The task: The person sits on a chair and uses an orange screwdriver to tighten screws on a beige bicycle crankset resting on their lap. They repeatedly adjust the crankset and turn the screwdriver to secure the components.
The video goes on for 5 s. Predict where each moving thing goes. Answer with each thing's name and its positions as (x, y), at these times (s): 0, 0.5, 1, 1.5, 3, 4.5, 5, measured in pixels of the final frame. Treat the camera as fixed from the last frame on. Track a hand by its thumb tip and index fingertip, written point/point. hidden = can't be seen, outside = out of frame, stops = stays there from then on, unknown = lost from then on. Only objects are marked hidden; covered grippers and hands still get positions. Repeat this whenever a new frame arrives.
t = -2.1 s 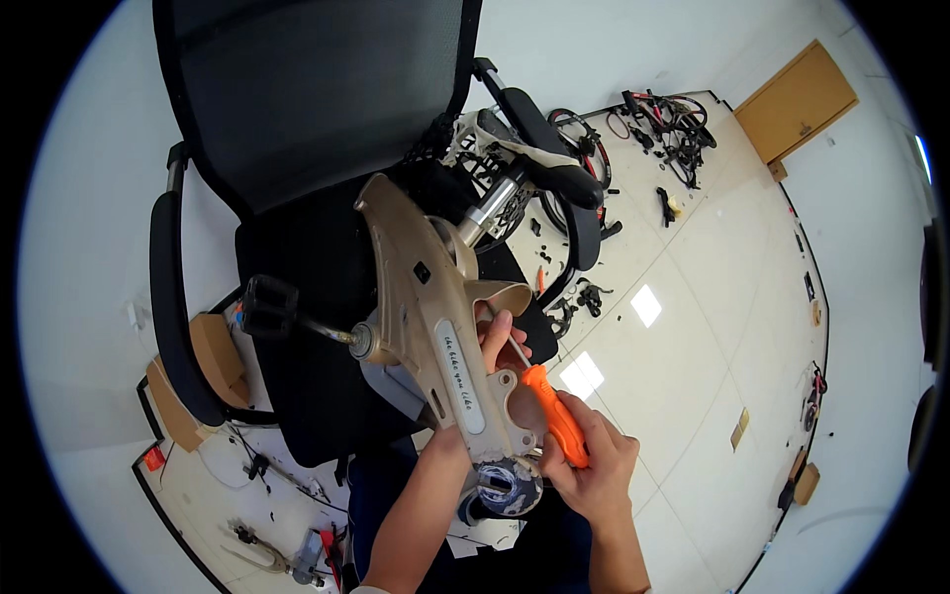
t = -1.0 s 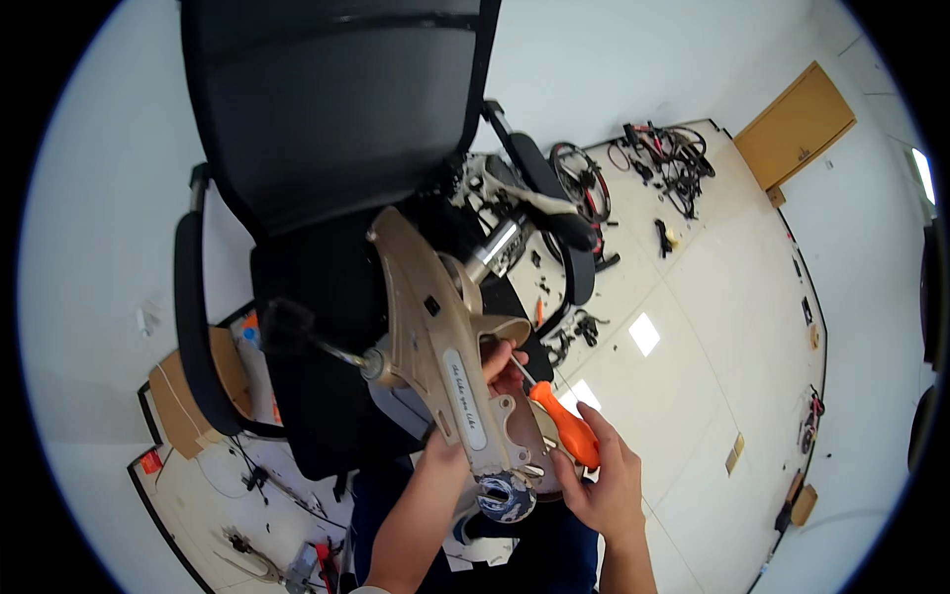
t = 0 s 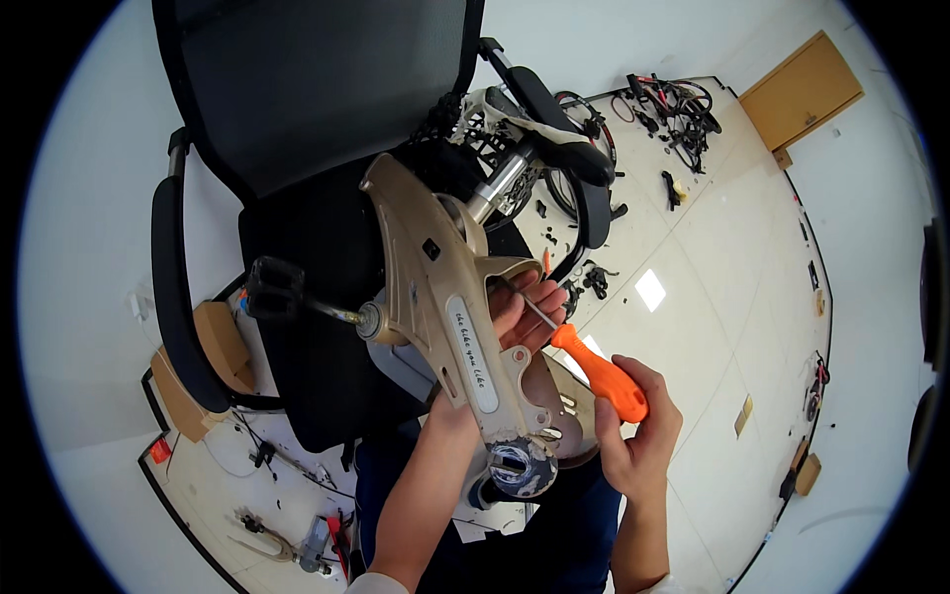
orange-handled screwdriver: (583, 356) (586, 360) (568, 372) (578, 361) (460, 415) stops
left hand: (520, 298)/(533, 272) (524, 295)/(531, 284) (519, 291)/(526, 281) (526, 291)/(526, 287) (436, 331)/(438, 322) (428, 339)/(440, 333) (435, 336)/(432, 337)
right hand: (596, 406)/(618, 364) (603, 396)/(612, 374) (611, 391)/(600, 377) (586, 405)/(608, 372) (452, 456)/(478, 439) (455, 464)/(482, 425) (455, 460)/(478, 432)

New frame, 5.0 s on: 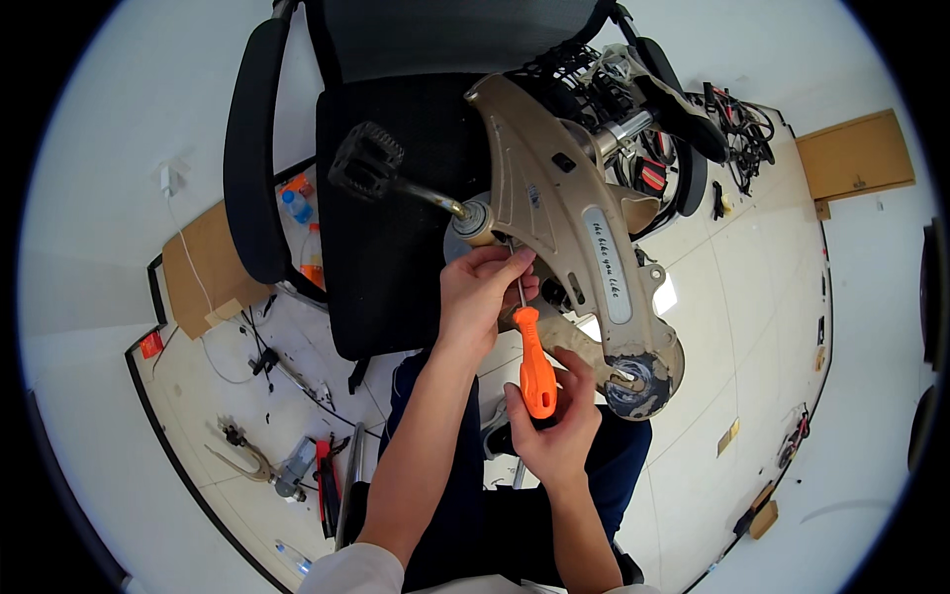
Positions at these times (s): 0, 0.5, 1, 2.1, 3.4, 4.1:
orange-handled screwdriver: (531, 345) (522, 343) (540, 333) (647, 321) (650, 308) (665, 309)
left hand: (530, 253)/(519, 256) (520, 256)/(539, 258) (528, 257)/(540, 263) (618, 215)/(628, 213) (636, 222)/(629, 228) (628, 220)/(635, 215)
right hand: (519, 388)/(549, 362) (540, 374)/(522, 379) (556, 360)/(550, 353) (656, 351)/(674, 325) (656, 340)/(680, 302) (680, 350)/(690, 327)

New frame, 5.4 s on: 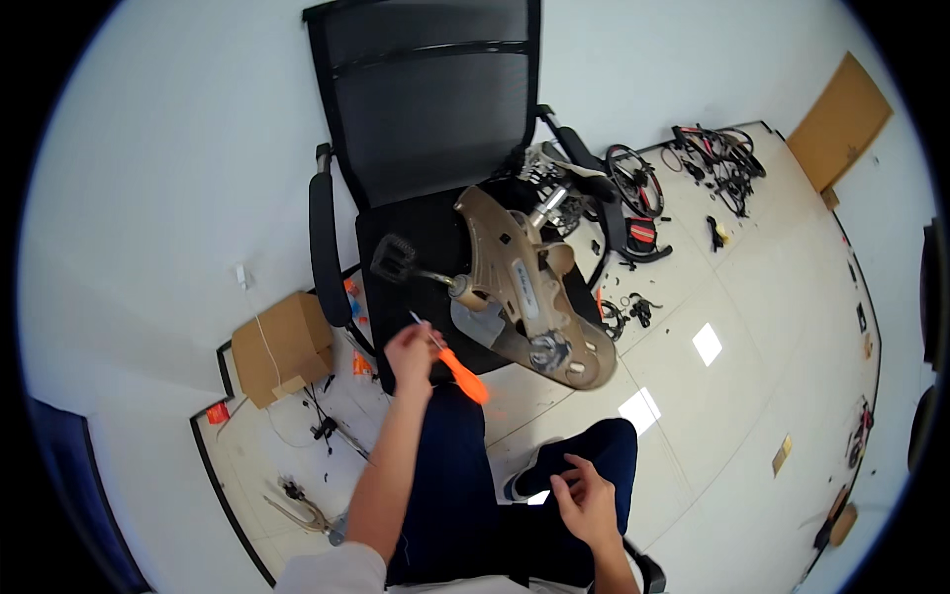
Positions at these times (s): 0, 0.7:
orange-handled screwdriver: (457, 370) (474, 414)
left hand: (430, 323)/(433, 328) (510, 364)/(513, 316)
right hand: (554, 479)/(567, 460) outside/(773, 575)

